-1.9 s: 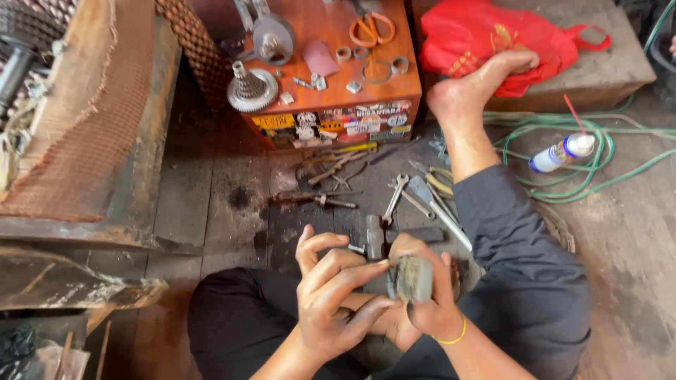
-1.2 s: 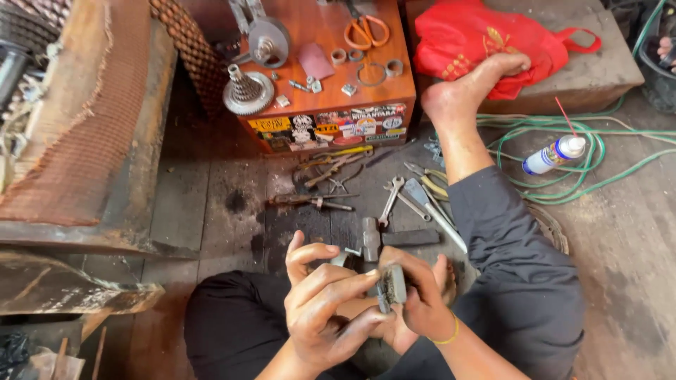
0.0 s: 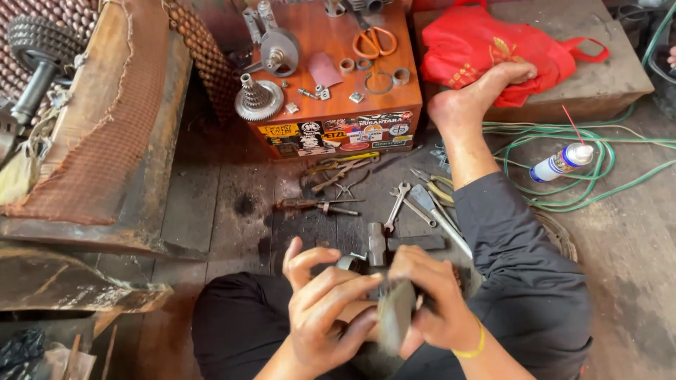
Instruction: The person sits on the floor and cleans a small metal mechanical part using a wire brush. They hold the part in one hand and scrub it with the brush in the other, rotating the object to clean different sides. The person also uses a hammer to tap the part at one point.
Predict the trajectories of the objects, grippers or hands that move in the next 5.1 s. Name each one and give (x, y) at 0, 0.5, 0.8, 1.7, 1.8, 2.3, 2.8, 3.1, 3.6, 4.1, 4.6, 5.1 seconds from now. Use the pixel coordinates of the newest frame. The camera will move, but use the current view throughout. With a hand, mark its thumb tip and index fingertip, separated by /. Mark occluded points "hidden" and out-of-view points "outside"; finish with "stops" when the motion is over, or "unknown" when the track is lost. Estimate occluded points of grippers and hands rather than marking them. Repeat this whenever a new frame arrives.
wire brush: (396, 315) (385, 292) (380, 285) (377, 269) (422, 258) (432, 268) (420, 282) (383, 294) (390, 291) (386, 279) (381, 282) (369, 281)
small metal pin: (382, 289) hidden hidden (344, 299) (358, 287) (378, 299) (369, 289) (361, 290) (362, 290) (358, 288) (359, 294) (356, 295)
left hand: (379, 305)/(376, 276) (373, 301)/(369, 272) (367, 301)/(366, 272) (357, 317)/(348, 283) (363, 307)/(357, 276) (386, 314)/(379, 279) (375, 314)/(373, 277) (359, 307)/(362, 276) (363, 302)/(363, 271) (366, 301)/(361, 270) (371, 311)/(363, 280) (367, 314)/(361, 281)
right hand: (406, 309)/(397, 286) (406, 295)/(389, 273) (392, 298)/(377, 272) (382, 294)/(370, 275) (393, 297)/(382, 265) (386, 302)/(378, 292) (411, 309)/(387, 277) (390, 287)/(380, 276) (394, 284)/(379, 272) (388, 282)/(372, 263) (392, 285)/(370, 274) (386, 294)/(363, 280)

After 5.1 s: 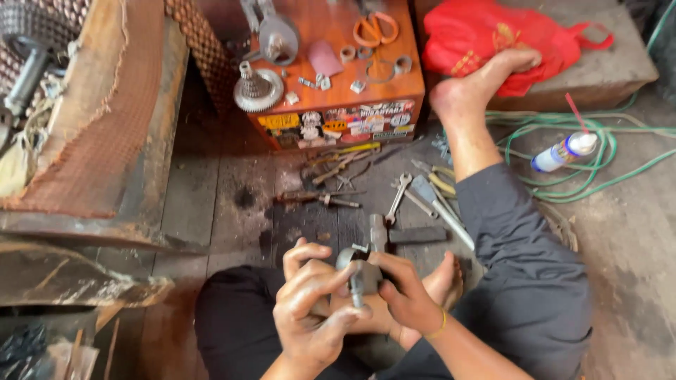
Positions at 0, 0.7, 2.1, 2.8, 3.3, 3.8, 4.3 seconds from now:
wire brush: (369, 277) (369, 313) (360, 278) (363, 275) (335, 308) (347, 304) hidden
small metal pin: (356, 291) (356, 314) hidden hidden (288, 313) hidden hidden
left hand: (367, 310)/(361, 277) (363, 333)/(357, 295) (328, 277)/(327, 277) (304, 273)/(292, 261) (289, 297)/(281, 298) (287, 309)/(272, 264) (286, 297)/(286, 269)
right hand: (387, 290)/(362, 275) (384, 305)/(361, 297) (395, 286)/(369, 272) (385, 285)/(367, 274) (359, 309)/(334, 298) (370, 309)/(336, 297) (354, 328)/(355, 328)

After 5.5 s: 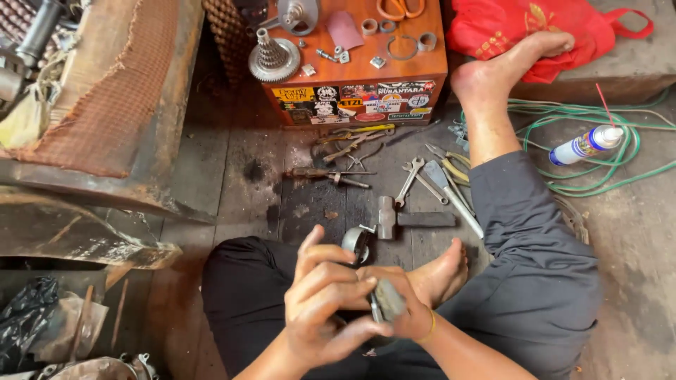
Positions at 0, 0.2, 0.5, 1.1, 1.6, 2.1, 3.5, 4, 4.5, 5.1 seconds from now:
wire brush: (389, 300) (445, 267) (447, 276) (443, 283) (429, 280) (394, 285) (372, 302) (390, 307) (427, 249) (460, 246)
small metal pin: (375, 306) (380, 298) (386, 307) (383, 326) (334, 303) hidden (357, 307) (358, 310) (382, 284) (411, 284)
left hand: (396, 331)/(378, 288) (395, 324)/(378, 284) (389, 313)/(380, 291) (370, 347)/(363, 307) (344, 318)/(330, 283) (372, 323)/(363, 281) (376, 333)/(366, 292) (360, 314)/(347, 289) (401, 313)/(378, 271) (417, 305)/(414, 269)
right hand: (567, 45)/(552, 8) (428, 280)/(445, 247) (395, 316)/(388, 293) (406, 326)/(394, 315) (431, 308)/(396, 277) (383, 311)/(408, 252) (383, 328)/(363, 303) (404, 320)/(375, 290) (411, 273)/(394, 269) (421, 283)/(412, 260)

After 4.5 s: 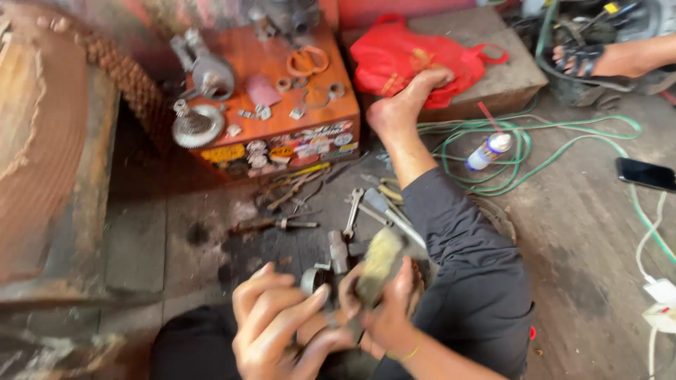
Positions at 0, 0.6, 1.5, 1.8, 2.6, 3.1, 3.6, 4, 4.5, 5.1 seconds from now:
wire brush: (378, 269) (401, 259) (391, 310) (390, 312) (408, 289) (388, 325) (405, 326) (392, 309) (431, 259) (433, 272)
small metal pin: (331, 311) (362, 306) (362, 317) (371, 335) (356, 315) (360, 327) (372, 335) (367, 329) (366, 300) (373, 303)
left hand: (354, 336)/(323, 299) (367, 325)/(356, 289) (376, 338)/(358, 305) (386, 353)/(367, 317) (370, 333)/(354, 299) (378, 352)/(360, 314) (378, 338)/(370, 316) (367, 293)/(365, 317) (370, 327)/(358, 291) (378, 333)/(365, 288)
right hand: (368, 296)/(352, 295) (373, 302)/(362, 282) (373, 322)/(360, 297) (372, 318)/(368, 303) (391, 292)/(381, 279) (355, 354)/(361, 307) (439, 62)/(411, 46) (451, 63)/(407, 22) (452, 67)/(404, 42) (452, 72)/(405, 30)

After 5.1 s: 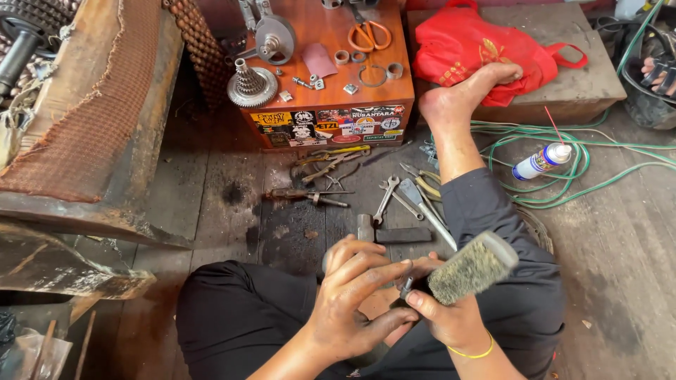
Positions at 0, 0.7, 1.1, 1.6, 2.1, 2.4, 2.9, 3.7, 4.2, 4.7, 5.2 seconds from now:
wire brush: (465, 272) (393, 281) (382, 267) (387, 253) (383, 235) (376, 240) (380, 237) (377, 249) (378, 246) (416, 247) (411, 249)
small metal pin: (407, 288) hidden hidden (359, 269) (350, 252) (347, 253) (349, 256) (348, 264) (357, 265) (369, 275) (368, 269)
left hand: (414, 314)/(409, 269) (377, 293)/(376, 278) (365, 287)/(366, 279) (357, 277)/(361, 267) (348, 269)/(352, 259) (343, 265)/(344, 265) (346, 266)/(348, 260) (346, 274)/(340, 235) (354, 280)/(346, 231) (363, 288)/(354, 232) (368, 285)/(369, 281)
right hand: (522, 72)/(480, 23) (528, 63)/(483, 8) (527, 66)/(485, 14) (523, 74)/(482, 20) (522, 67)/(481, 19) (522, 66)/(483, 27) (371, 250)/(378, 224) (371, 265)/(378, 239) (369, 267)/(376, 241) (380, 268)/(374, 255) (385, 270)/(382, 248)

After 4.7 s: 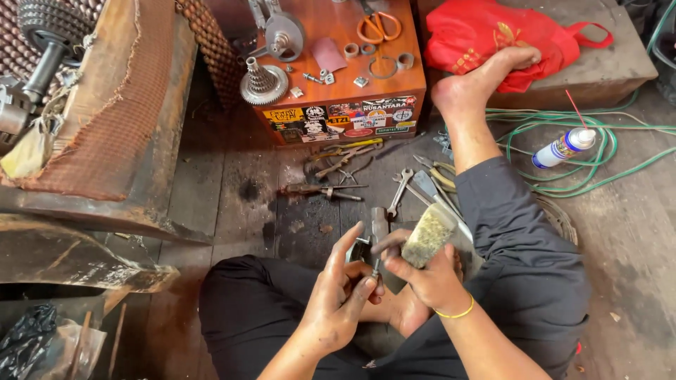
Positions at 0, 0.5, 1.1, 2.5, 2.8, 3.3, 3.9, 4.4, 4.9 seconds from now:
wire brush: (425, 241) (420, 243) (376, 256) (371, 264) (371, 269) (390, 236) (403, 209) (431, 239) (433, 241)
small metal pin: (376, 269) (376, 263) hidden hidden hidden (353, 245) (359, 257) (377, 278) (383, 280)
left hand: (370, 282)/(361, 227) (376, 279)/(378, 275) (359, 273)/(360, 274) (356, 279)/(360, 273) (355, 269)/(359, 278) (353, 266)/(356, 275) (355, 277)/(357, 279) (374, 290)/(365, 286) (381, 292)/(384, 295)
right hand: (388, 262)/(383, 249) (393, 264)/(390, 242) (382, 265)/(393, 242) (380, 261)/(385, 249) (389, 262)/(397, 250) (399, 248)/(405, 234) (411, 228)/(410, 212) (391, 268)/(402, 241) (393, 273)/(401, 242)

